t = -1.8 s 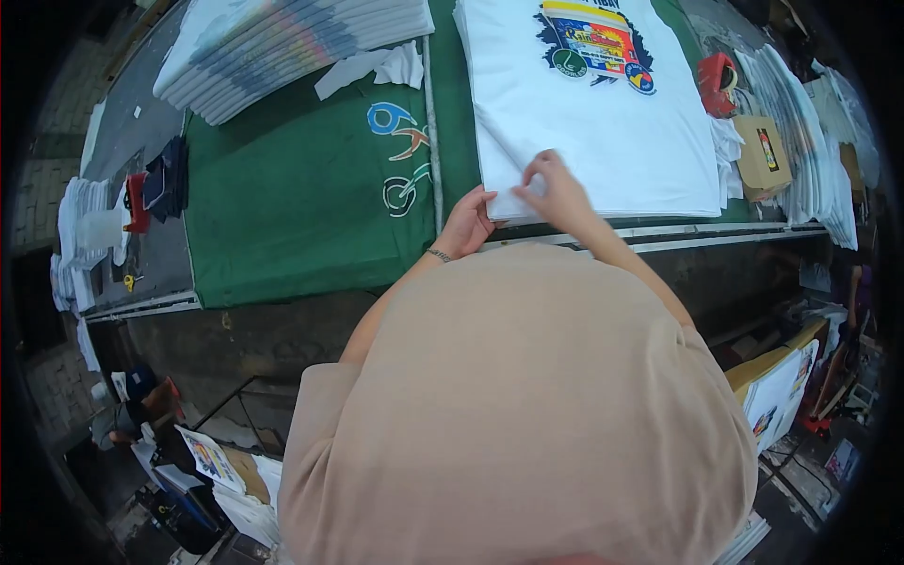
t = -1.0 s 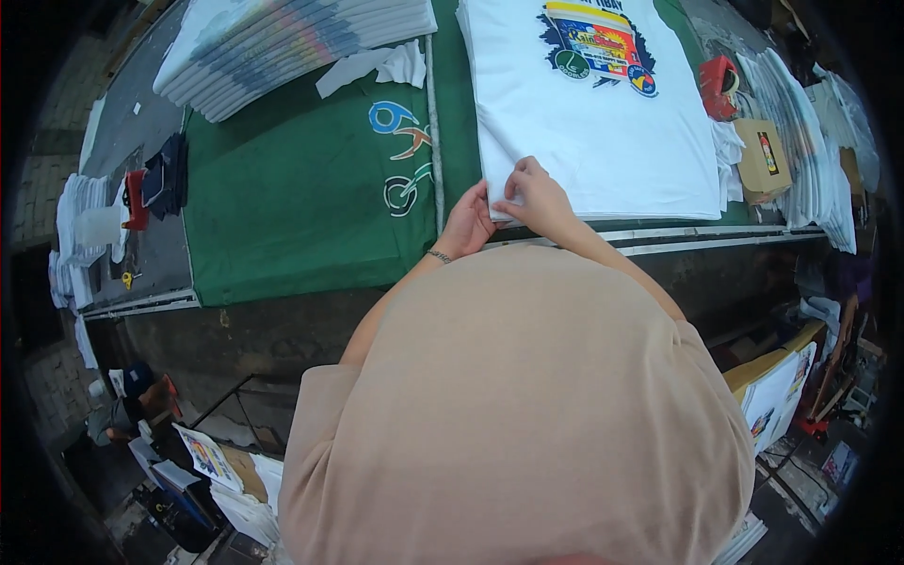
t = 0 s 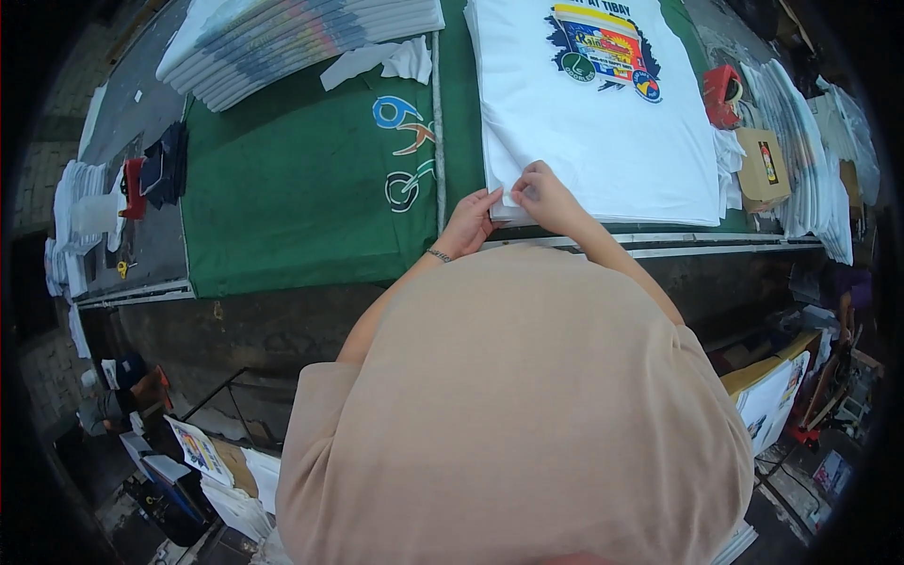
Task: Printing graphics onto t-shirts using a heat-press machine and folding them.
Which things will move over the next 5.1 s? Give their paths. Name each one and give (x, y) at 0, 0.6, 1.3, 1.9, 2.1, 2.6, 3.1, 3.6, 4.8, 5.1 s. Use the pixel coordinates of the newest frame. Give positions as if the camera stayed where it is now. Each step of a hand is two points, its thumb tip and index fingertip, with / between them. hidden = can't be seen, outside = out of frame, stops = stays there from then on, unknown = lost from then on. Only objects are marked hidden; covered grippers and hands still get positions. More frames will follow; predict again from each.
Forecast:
right hand: (516, 194)/(521, 193) (557, 173)/(559, 172) (546, 176)/(548, 176) (538, 182)/(546, 179) (568, 173)/(579, 168) (517, 198)/(523, 194) (535, 185)/(538, 183) (508, 202)/(519, 196) (537, 186)/(540, 184) (546, 183)/(555, 175)

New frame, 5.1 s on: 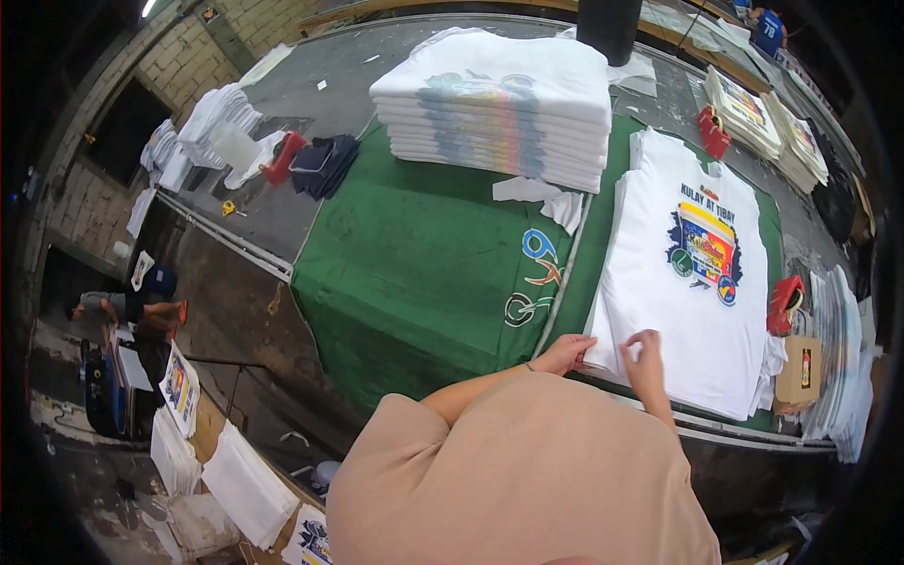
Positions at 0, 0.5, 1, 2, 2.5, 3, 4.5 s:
bunch of white printed t-shirts: (694, 275) (694, 275) (694, 275) (712, 301) (723, 296) (722, 265) (798, 179)
left hand: (596, 337)/(593, 348) (593, 342)/(595, 349) (592, 341)/(595, 346) (600, 307)/(601, 322) (626, 315)/(623, 309) (657, 196)/(660, 197) (769, 8)/outside
right hand: (626, 349)/(635, 344) (598, 350)/(601, 350) (622, 347)/(631, 344) (612, 336)/(617, 333) (687, 366)/(667, 354) (785, 306)/(783, 306) unknown

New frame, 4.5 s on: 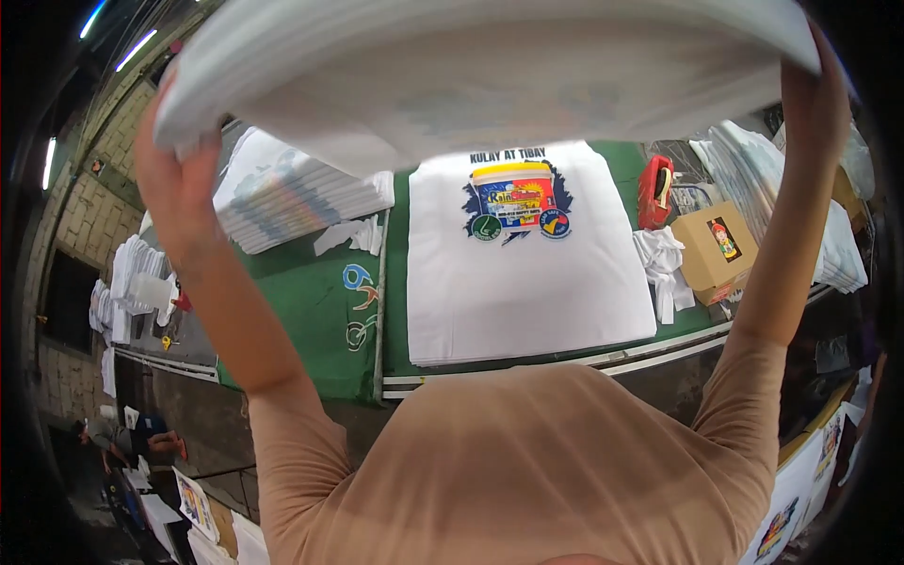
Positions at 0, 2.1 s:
bunch of white printed t-shirts: (480, 78) (297, 175)
left hand: (178, 93)/(186, 66) (160, 171)/(178, 144)

